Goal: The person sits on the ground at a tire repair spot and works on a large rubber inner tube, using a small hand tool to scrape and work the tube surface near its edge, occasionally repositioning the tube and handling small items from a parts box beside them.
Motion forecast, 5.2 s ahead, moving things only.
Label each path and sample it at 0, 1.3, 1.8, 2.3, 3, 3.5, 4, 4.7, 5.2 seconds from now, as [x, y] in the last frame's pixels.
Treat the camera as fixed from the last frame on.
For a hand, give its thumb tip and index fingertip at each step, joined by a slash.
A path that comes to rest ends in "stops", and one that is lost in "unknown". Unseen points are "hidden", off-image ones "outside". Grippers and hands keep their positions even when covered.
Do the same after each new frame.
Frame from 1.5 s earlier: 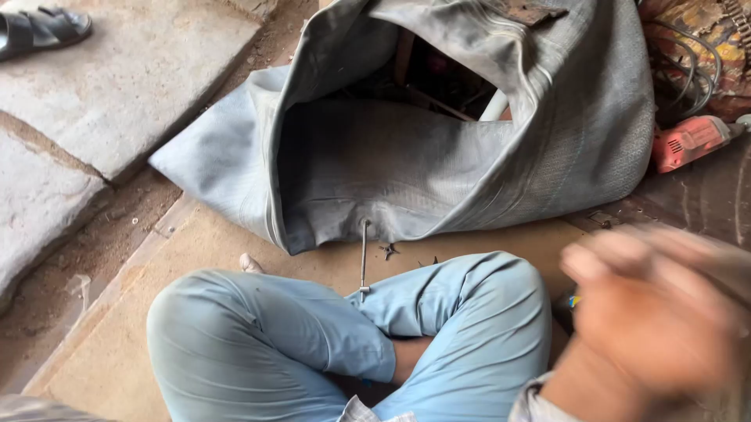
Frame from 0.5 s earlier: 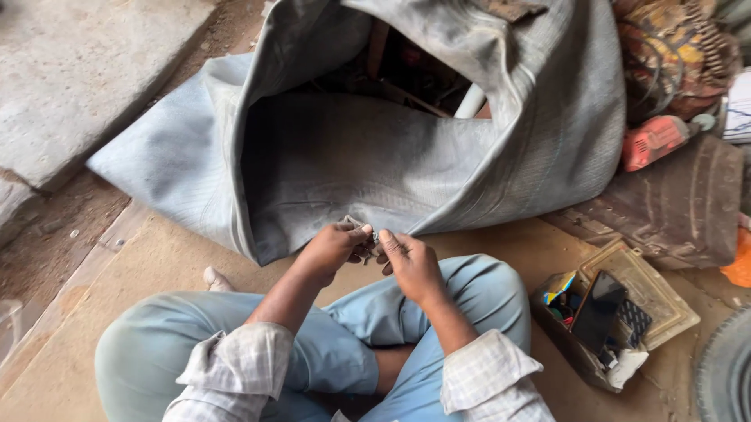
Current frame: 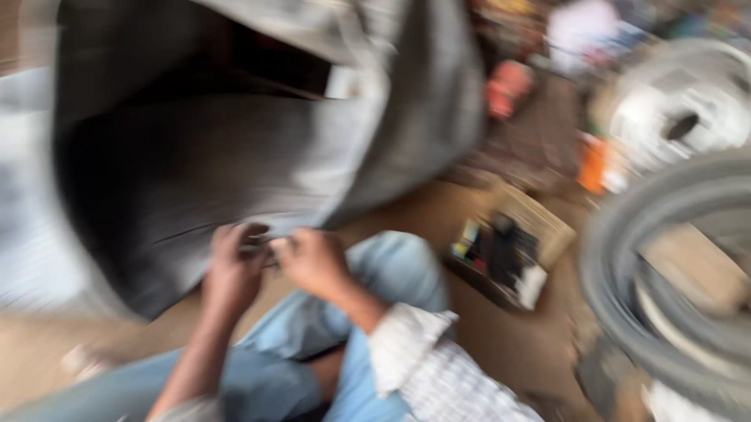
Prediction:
large grey rubber inner tube: [223, 158] [198, 176] [184, 142] [186, 142] [177, 140] [167, 150] [222, 125] [342, 124] [344, 121]
small silver valve key: hidden hidden hidden [284, 234] [281, 239] [275, 239] [272, 233] stops
left hand: [269, 245]/[267, 235] [281, 251]/[275, 247] [282, 244]/[280, 237] [287, 241]/[281, 233] [281, 243]/[278, 236] [278, 244]/[274, 239] [268, 231]/[266, 226] [268, 237]/[264, 229] [267, 240]/[264, 233]
right hand: [278, 242]/[295, 247] [279, 247]/[296, 244] [291, 242]/[303, 233] [295, 237]/[302, 234] [286, 239]/[292, 233] [286, 242]/[285, 235] [461, 213]/[470, 210] [475, 251]/[517, 258] [476, 248]/[516, 253]

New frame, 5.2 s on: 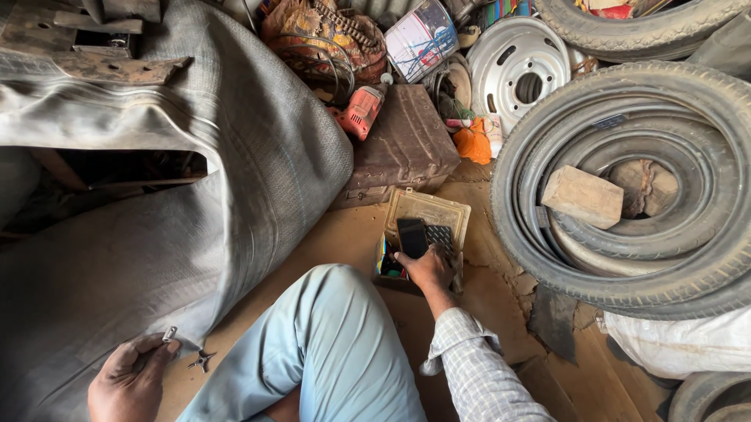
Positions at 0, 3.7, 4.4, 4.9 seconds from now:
large grey rubber inner tube: [141, 223] [63, 386] [65, 418] [84, 273]
small silver valve key: [169, 335] [301, 314] [234, 327] [148, 412]
left hand: [172, 346]/[166, 340] [292, 342]/[294, 332] [217, 367]/[222, 350] [123, 384]/[124, 387]

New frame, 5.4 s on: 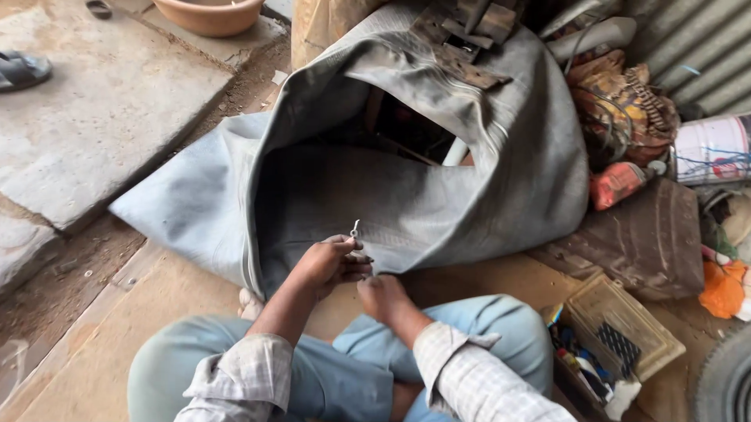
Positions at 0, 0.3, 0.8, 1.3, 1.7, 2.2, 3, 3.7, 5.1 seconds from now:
large grey rubber inner tube: [375, 176] [361, 162] [366, 159] [360, 156] [386, 165] [365, 161] stops
small silver valve key: [354, 230] [354, 217] [366, 223] [433, 220] [612, 341] hidden hidden hidden hidden
dark cross-shaped valve tool: [374, 267] [382, 258] [396, 242] [431, 238] [460, 235] [496, 231] [374, 218] [373, 216] [390, 264]
left hand: [351, 241]/[360, 247] [350, 229]/[358, 235] [363, 232]/[371, 239] [373, 257]/[375, 243] [376, 245]/[375, 235] [363, 232]/[364, 224] [366, 231]/[367, 222] [365, 228]/[368, 221] [381, 268]/[386, 261]
right hand: [369, 297]/[367, 296] [362, 293]/[364, 295] [388, 226]/[383, 223] [452, 218]/[449, 218] [596, 330]/[601, 332] [490, 238]/[489, 224] [382, 221]/[382, 213] [377, 217]/[376, 212] [393, 271]/[401, 271]

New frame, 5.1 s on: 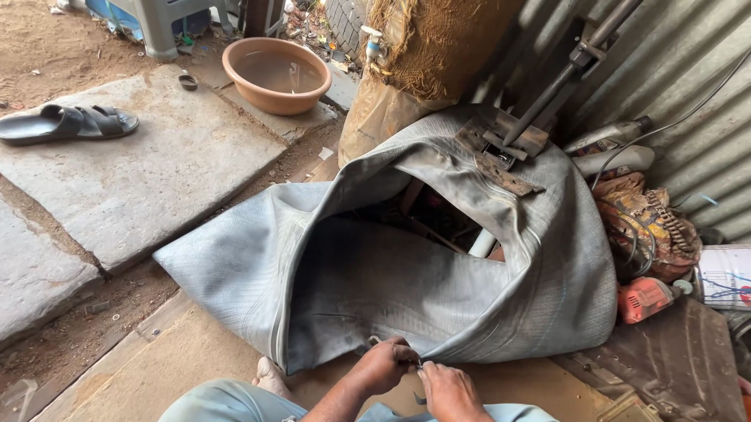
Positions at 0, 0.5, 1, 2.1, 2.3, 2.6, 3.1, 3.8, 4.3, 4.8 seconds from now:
large grey rubber inner tube: [405, 260] [408, 264] [386, 267] [384, 262] [387, 262] [384, 258] [384, 261] [394, 257] [402, 257] [401, 256]
left hand: [413, 369]/[417, 362] [412, 360]/[396, 362] [424, 350]/[403, 362] [422, 348]/[404, 361] [422, 347]/[405, 360] [419, 346]/[405, 356] [421, 344]/[410, 354] [418, 350]/[404, 357] [424, 347]/[408, 360] [424, 346]/[410, 359]
right hand: [422, 374]/[429, 376] [420, 380]/[418, 366] [433, 377]/[427, 367] [418, 364]/[424, 375] [422, 364]/[421, 377] [425, 359]/[423, 373] [427, 366]/[418, 347] [429, 368]/[423, 351] [425, 375]/[425, 373] [419, 362]/[425, 370]

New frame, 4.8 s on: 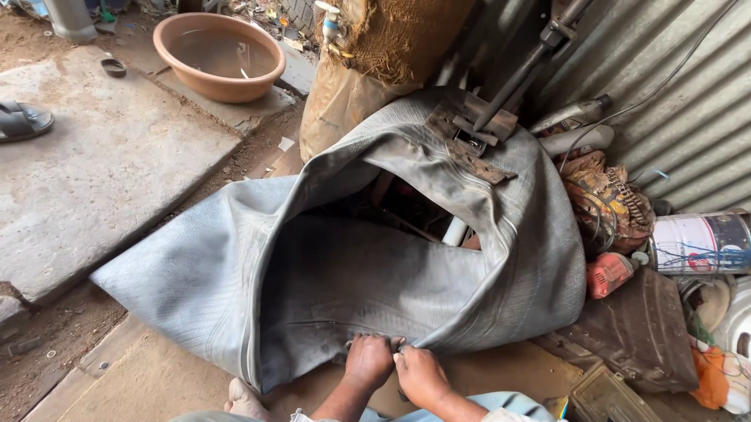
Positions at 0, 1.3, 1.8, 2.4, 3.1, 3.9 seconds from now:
large grey rubber inner tube: [371, 249] [366, 250] [368, 250] [366, 251] [364, 251] [394, 262]
left hand: [400, 339]/[387, 353] [396, 330]/[384, 344] [392, 350]/[395, 342] [391, 344]/[395, 342] [380, 351]/[386, 343] [407, 361]/[408, 352]
right hand: [396, 355]/[403, 363] [402, 352]/[401, 342] [401, 352]/[401, 344] [394, 352]/[410, 351] [403, 358]/[391, 348] [412, 363]/[422, 357]

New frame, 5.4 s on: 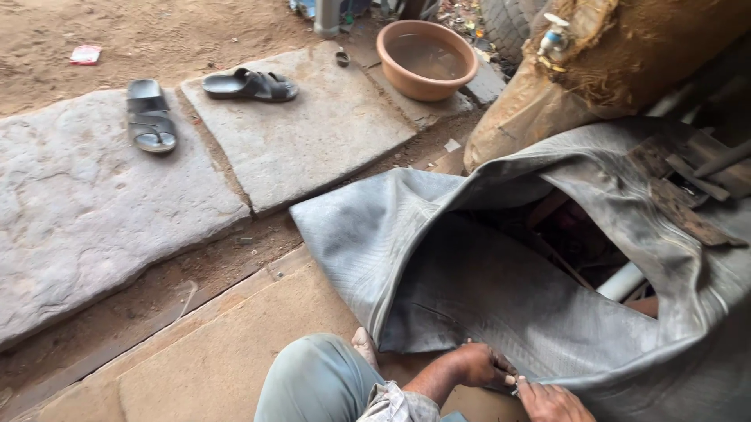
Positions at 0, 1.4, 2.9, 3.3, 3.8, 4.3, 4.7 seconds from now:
large grey rubber inner tube: [528, 275] [492, 254] stops
dark cross-shaped valve tool: [516, 384] [509, 357] stops
left hand: [513, 382]/[515, 375] [499, 355]/[502, 357] [499, 351]/[503, 354] [501, 350]/[504, 355] [502, 348]/[503, 352] [500, 353]/[503, 353] [497, 353]/[504, 352]
right hand: [527, 396]/[526, 373] [508, 359]/[515, 358] [508, 358]/[516, 363] [509, 353]/[514, 360] [509, 350]/[506, 358] [507, 358]/[513, 367] [509, 361]/[518, 369]

